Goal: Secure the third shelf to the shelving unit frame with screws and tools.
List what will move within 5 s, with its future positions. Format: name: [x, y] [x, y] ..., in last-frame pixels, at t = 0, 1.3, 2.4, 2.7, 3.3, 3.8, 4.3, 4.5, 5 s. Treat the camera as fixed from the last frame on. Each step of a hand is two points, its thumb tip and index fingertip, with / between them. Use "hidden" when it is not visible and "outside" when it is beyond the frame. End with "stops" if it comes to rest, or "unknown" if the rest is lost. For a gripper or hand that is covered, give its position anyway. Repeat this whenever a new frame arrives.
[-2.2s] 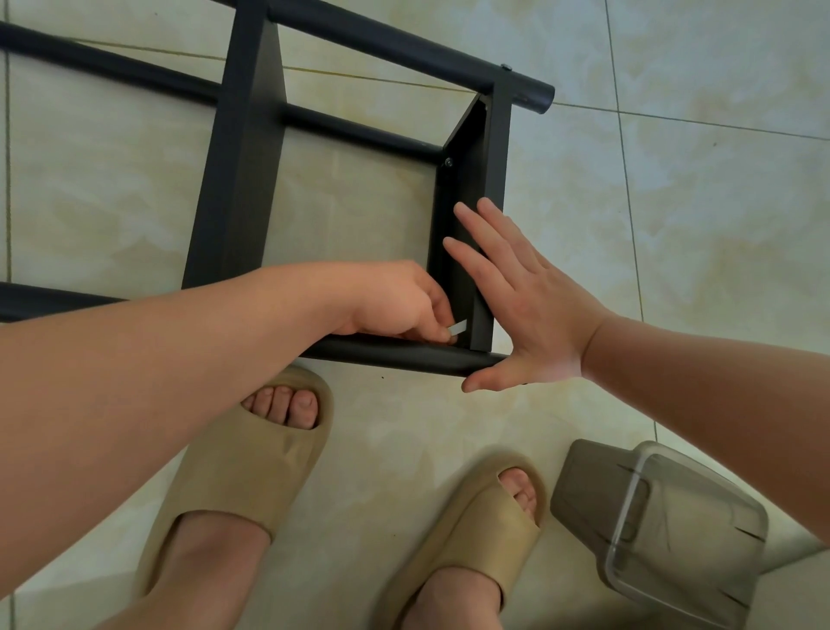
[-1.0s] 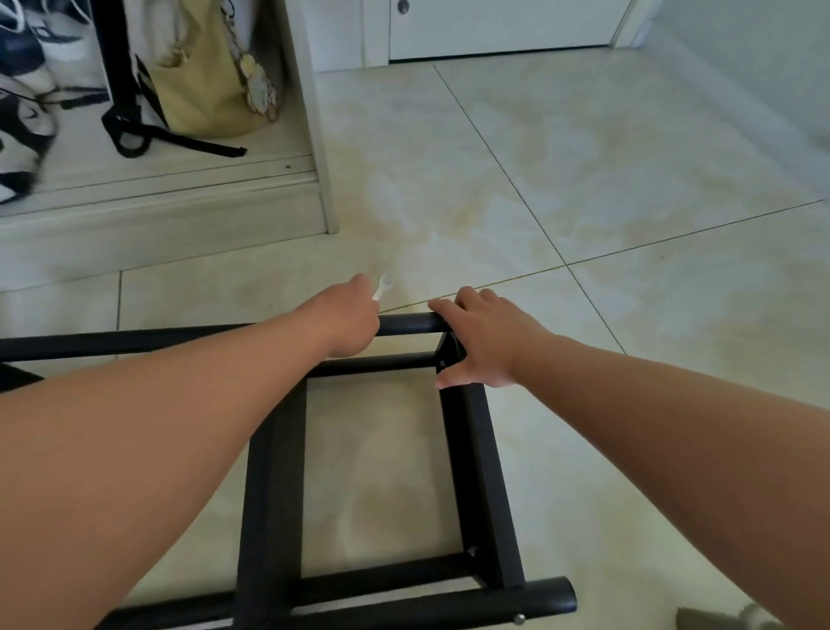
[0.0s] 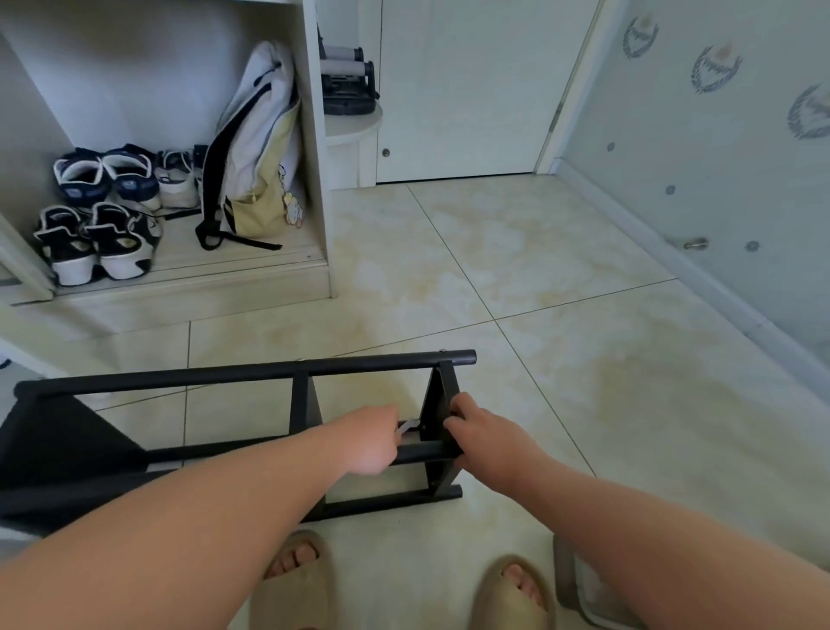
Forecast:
black metal shelving unit: [305, 416] [285, 518] [298, 504] stops
small silver wrench: [406, 427] [395, 529] [450, 512] [451, 508] [452, 522] [449, 526] [449, 539] stops
left hand: [392, 437]/[389, 441] [374, 555]/[372, 564] [446, 502]/[446, 506] [457, 498]/[449, 494] [454, 510]/[449, 508] [448, 518]/[445, 523] [442, 537]/[445, 548] [442, 543]/[443, 552] [437, 543]/[441, 542]
right hand: [464, 449]/[459, 434] [466, 619]/[459, 458] [458, 600]/[456, 461] stops

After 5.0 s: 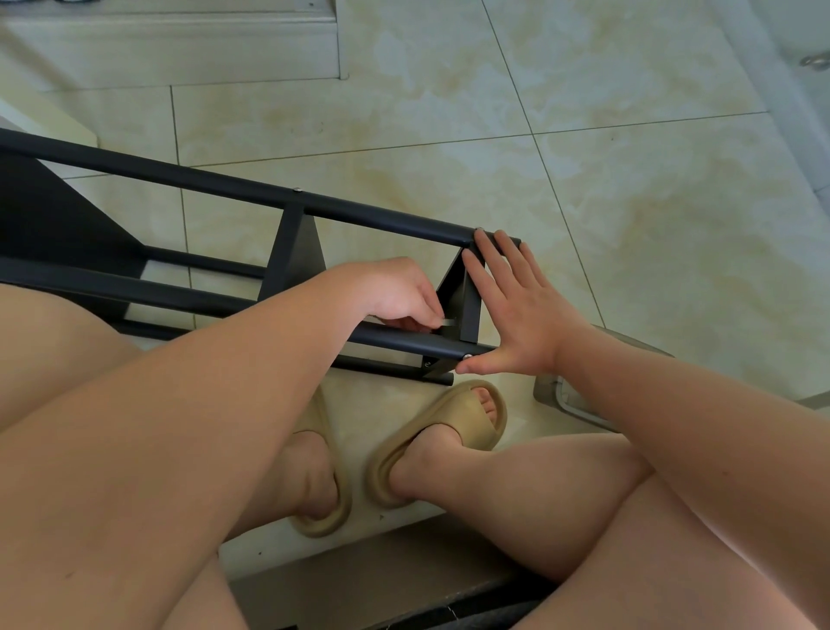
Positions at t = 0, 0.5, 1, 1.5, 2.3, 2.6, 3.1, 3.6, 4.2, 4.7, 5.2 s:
small silver wrench: [446, 321] [455, 312] [455, 288] [456, 302] [451, 313] [450, 319] [449, 323] [453, 308] [452, 298] [453, 298] [453, 308]
left hand: [439, 322]/[443, 321] [451, 303]/[454, 306] [459, 289]/[456, 284] [457, 291]/[454, 292] [444, 302]/[447, 309] [439, 316]/[444, 325] [438, 325]/[442, 328] [455, 298]/[455, 299] [454, 296]/[447, 286] [453, 298]/[449, 290] [451, 299]/[452, 302]

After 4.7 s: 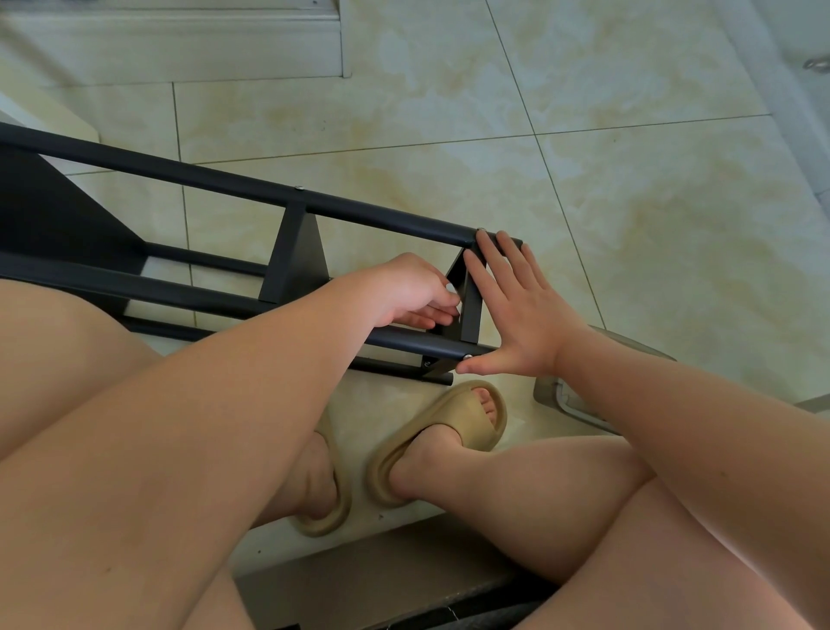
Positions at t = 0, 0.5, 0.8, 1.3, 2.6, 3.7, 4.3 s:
small silver wrench: [455, 299] [456, 309] [455, 313] [454, 320] [454, 295] [454, 306] [451, 312]
left hand: [456, 298]/[451, 291] [453, 300]/[454, 302] [447, 303]/[453, 307] [445, 319]/[451, 324] [455, 300]/[449, 287] [447, 297]/[450, 301] [444, 298]/[447, 305]

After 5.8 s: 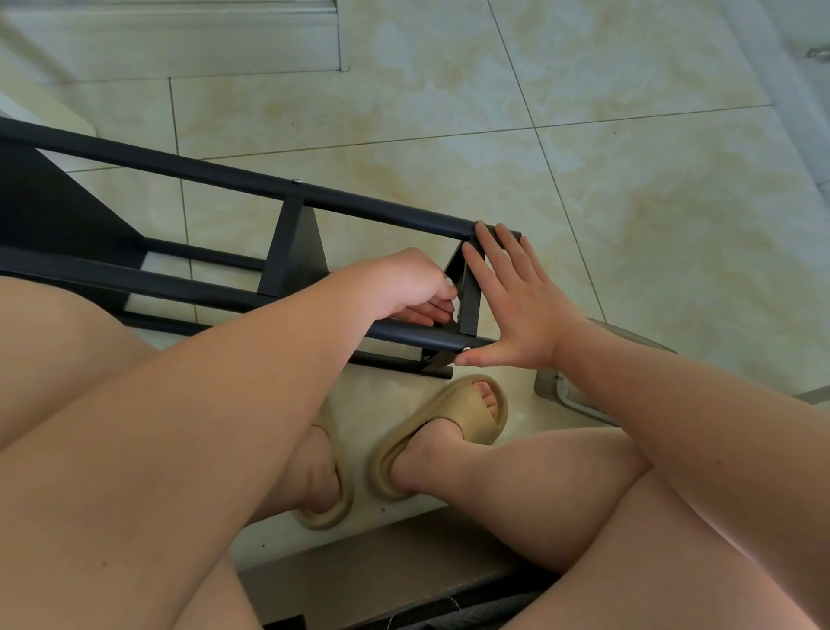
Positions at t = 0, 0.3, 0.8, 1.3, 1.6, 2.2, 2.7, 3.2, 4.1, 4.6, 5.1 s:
small silver wrench: [454, 300] [453, 289] [454, 301] [452, 304] [451, 308] [449, 318] [442, 315] [455, 299] [453, 301] [451, 307] [450, 313]
left hand: [454, 290]/[450, 291] [455, 290]/[454, 284] [451, 289]/[449, 292] [447, 291]/[449, 298] [444, 295]/[448, 302] [433, 317]/[440, 322] [442, 309]/[446, 313] [455, 291]/[454, 293] [449, 292]/[449, 296] [440, 296]/[446, 304] [439, 309]/[441, 320]

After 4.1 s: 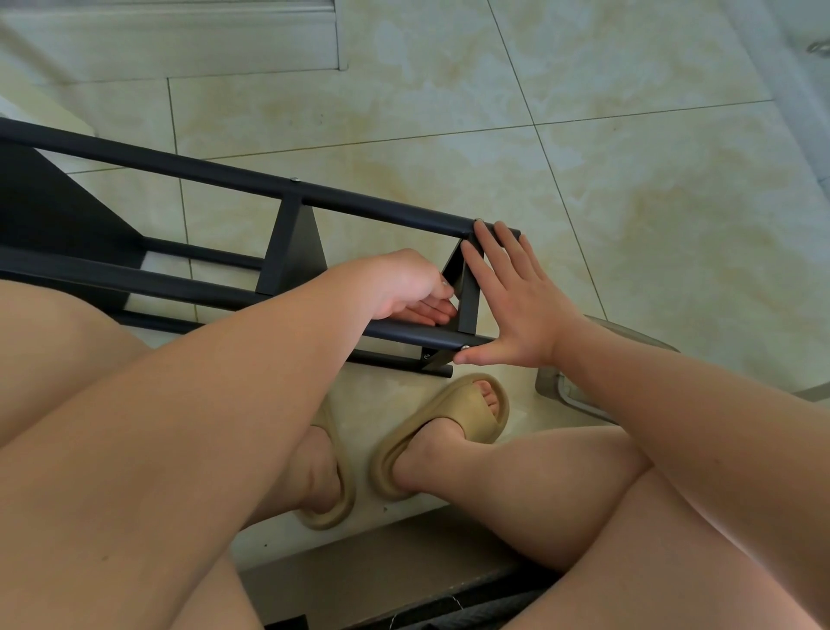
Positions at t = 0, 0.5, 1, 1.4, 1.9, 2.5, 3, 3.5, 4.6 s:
black metal shelving unit: [292, 249] [293, 250] [292, 251] [293, 250] [295, 299] [303, 270] [307, 239] [338, 174] [327, 201]
small silver wrench: [453, 300] [451, 306] [450, 312] [449, 319] [430, 213] [404, 202] [417, 137] [413, 232] [415, 302]
left hand: [449, 291]/[450, 295] [440, 295]/[446, 303] [439, 308]/[441, 320] [438, 318]/[434, 327] [397, 200]/[390, 214] [382, 198]/[383, 225] [388, 143]/[395, 140] [394, 235]/[400, 236] [409, 294]/[408, 300]
right hand: [447, 353]/[466, 242] [448, 353]/[467, 241] [446, 352]/[466, 241] [448, 356]/[465, 244] [462, 292]/[465, 210] [439, 245]/[460, 239] [447, 192]/[464, 179] [463, 271]/[462, 243] [420, 333]/[432, 251]

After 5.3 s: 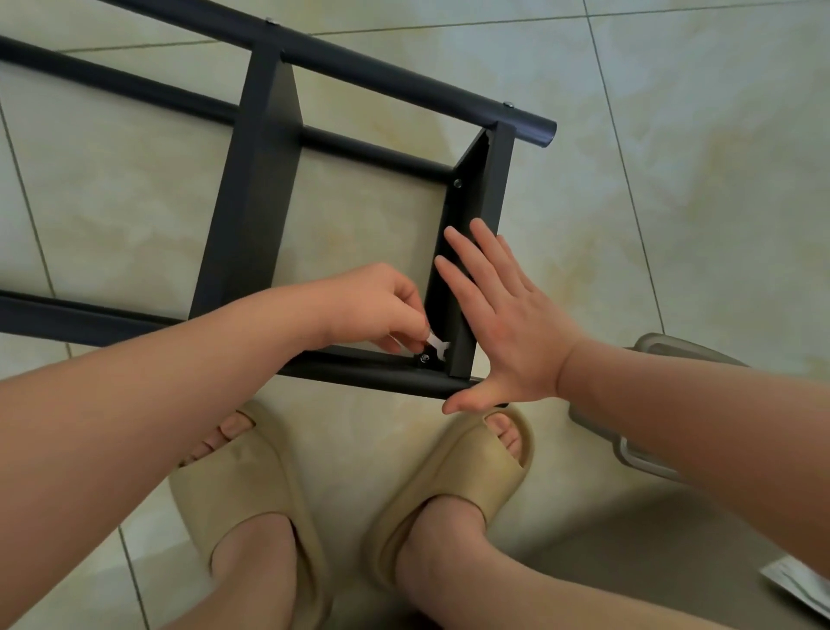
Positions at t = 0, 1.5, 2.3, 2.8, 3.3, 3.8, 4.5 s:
small silver wrench: [434, 342] [448, 315] [445, 325] [441, 338] [439, 352] [429, 339] [447, 318]
left hand: [420, 332]/[420, 331] [453, 312]/[446, 307] [443, 318]/[441, 321] [429, 334]/[432, 338] [431, 358]/[429, 362] [425, 339]/[428, 333] [440, 310]/[443, 309]

